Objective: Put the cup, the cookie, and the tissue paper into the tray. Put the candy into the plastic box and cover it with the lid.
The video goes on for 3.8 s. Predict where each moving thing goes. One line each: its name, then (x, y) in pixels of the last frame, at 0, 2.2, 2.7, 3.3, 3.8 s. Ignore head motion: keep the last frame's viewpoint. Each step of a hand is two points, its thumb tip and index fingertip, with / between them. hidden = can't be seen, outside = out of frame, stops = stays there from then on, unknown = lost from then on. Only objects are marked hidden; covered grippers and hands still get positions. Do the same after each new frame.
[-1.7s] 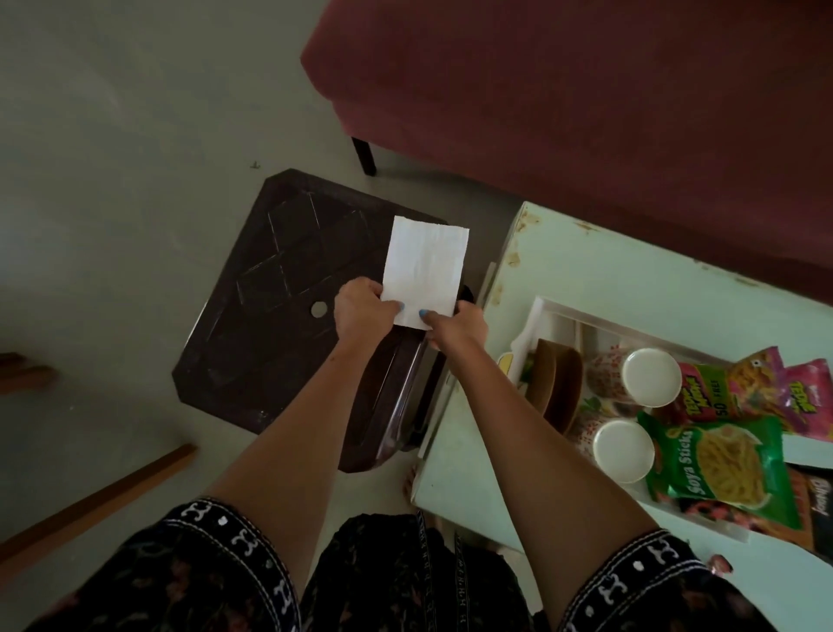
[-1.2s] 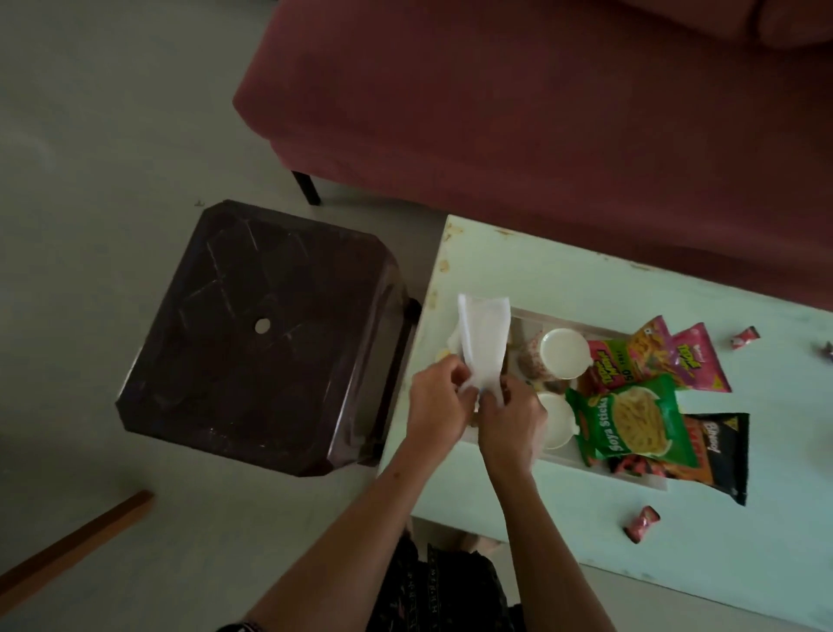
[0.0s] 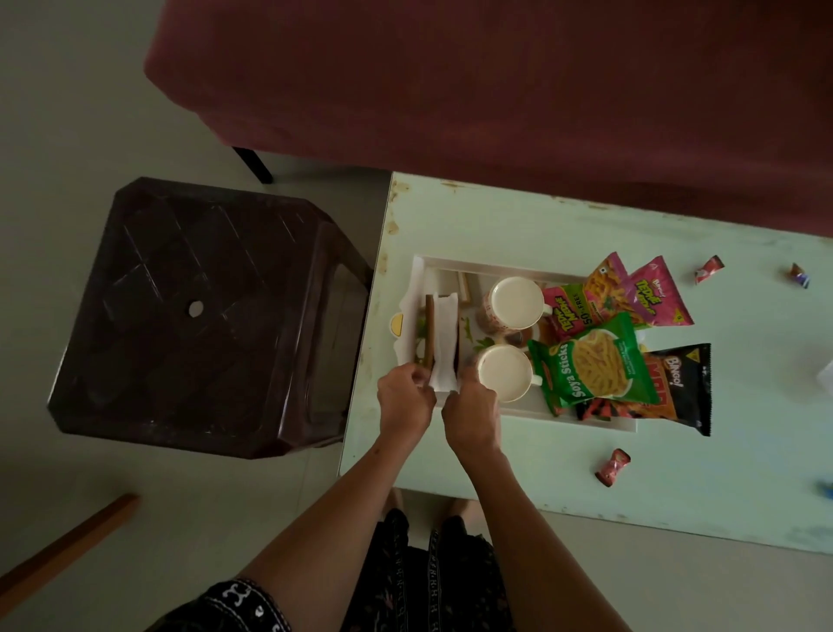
white tissue paper: (445, 341) (403, 341) stops
white tray with mugs and snack packets: (523, 343) (541, 357) (632, 368) (688, 376) (694, 378)
left hand: (430, 381)/(431, 374) (428, 346)/(414, 330) (521, 356)/(514, 341) (541, 359)/(538, 344) (545, 359)/(533, 341)

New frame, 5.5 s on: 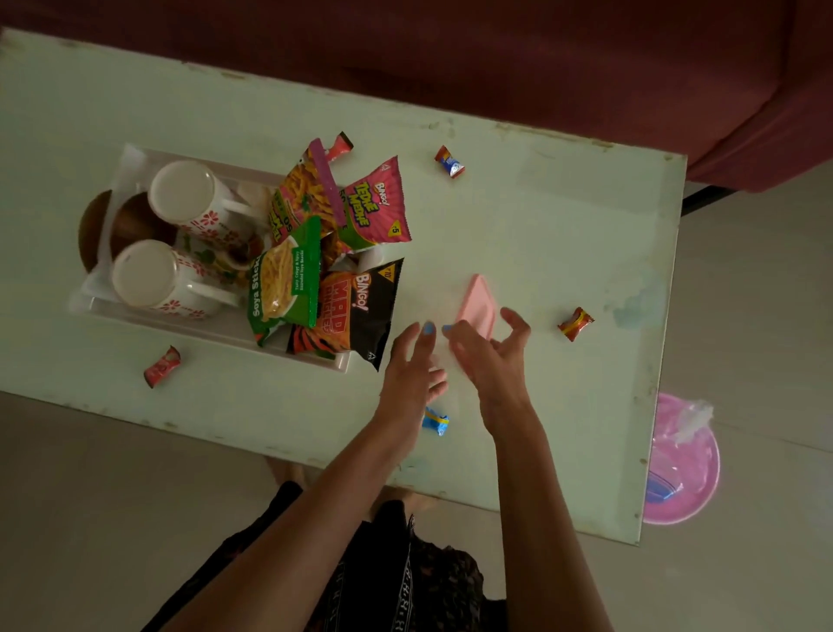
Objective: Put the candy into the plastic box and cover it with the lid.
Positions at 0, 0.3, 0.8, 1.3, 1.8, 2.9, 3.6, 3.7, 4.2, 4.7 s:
pink plastic lid: (475, 314) (467, 314) (528, 313) (536, 322) stops
clear plastic box: (456, 331) (445, 332) (444, 340) (446, 341) (439, 318) stops
blue wrapped candy: (435, 422) (435, 422) (435, 422) (435, 422) (423, 417) (449, 324) (427, 311) stops
gold and blue wrapped candy: (575, 323) (575, 323) (575, 323) (575, 323) (578, 321) (469, 334) (449, 344) stops
red wrapped candy: (161, 366) (161, 366) (161, 366) (161, 366) (161, 366) (161, 366) (161, 366) (175, 364) (397, 413) (435, 309)
left hand: (435, 330)/(431, 328) (437, 319)/(441, 321) (426, 338)/(440, 340) (404, 349)/(435, 365) (402, 408)/(401, 401) (451, 325)/(440, 322) (181, 387)/(153, 355) (179, 389)/(176, 362) (394, 415)/(398, 405) (410, 352)/(412, 336)
right hand: (444, 329)/(489, 314) (450, 343)/(474, 329) (496, 331)/(534, 326) (478, 358)/(475, 353) (581, 355)/(580, 316) (467, 336)/(475, 323) (454, 350)/(456, 341) (454, 353)/(455, 342) (419, 386)/(419, 376) (465, 261)/(472, 257)

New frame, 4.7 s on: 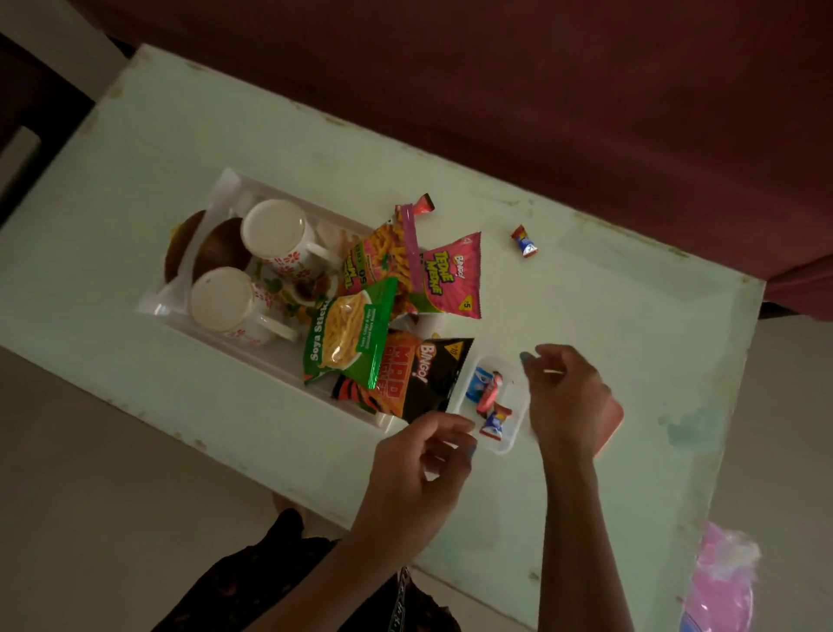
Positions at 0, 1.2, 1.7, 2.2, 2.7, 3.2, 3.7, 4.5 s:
pink plastic lid: (604, 420) (604, 420) (604, 420) (604, 420) (604, 420) (577, 415) (573, 431) (484, 462)
clear plastic box: (491, 403) (491, 403) (491, 403) (491, 403) (491, 403) (495, 396) (492, 429) (474, 472)
red wrapped candy: (422, 206) (422, 206) (522, 281) (498, 383) (497, 384) (496, 384) (494, 416) hidden
gold and blue wrapped candy: (523, 241) (516, 261) (554, 308) (538, 421) (524, 428) (514, 455) (514, 455) hidden
left hand: (472, 448)/(477, 431) (413, 227)/(405, 199) (517, 307)/(528, 305) (513, 417)/(497, 387) (511, 413)/(495, 384) (512, 443)/(497, 401) (485, 515)/(480, 461) (448, 471)/(445, 445)
right hand: (531, 351)/(537, 347) (507, 299)/(515, 263) (549, 322)/(546, 312) (526, 414)/(533, 412) (515, 396)/(518, 401) (555, 415)/(605, 409) (535, 439)/(602, 426) (452, 476)/(519, 446)

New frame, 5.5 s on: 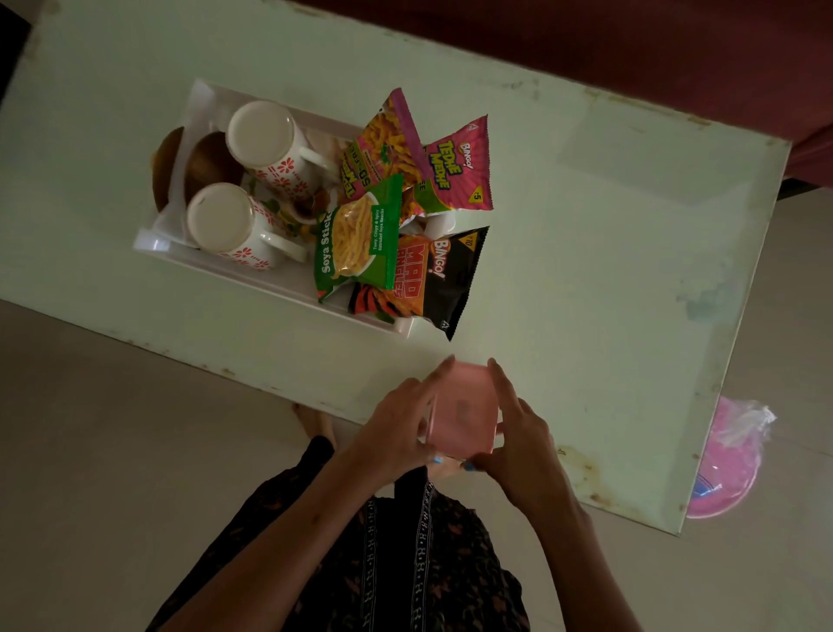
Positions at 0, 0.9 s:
pink plastic lid: (463, 409) (487, 390)
clear plastic box: (458, 420) (482, 394)
left hand: (444, 447)/(447, 348) (459, 418)/(430, 341)
right hand: (460, 460)/(494, 360) (514, 401)/(519, 386)

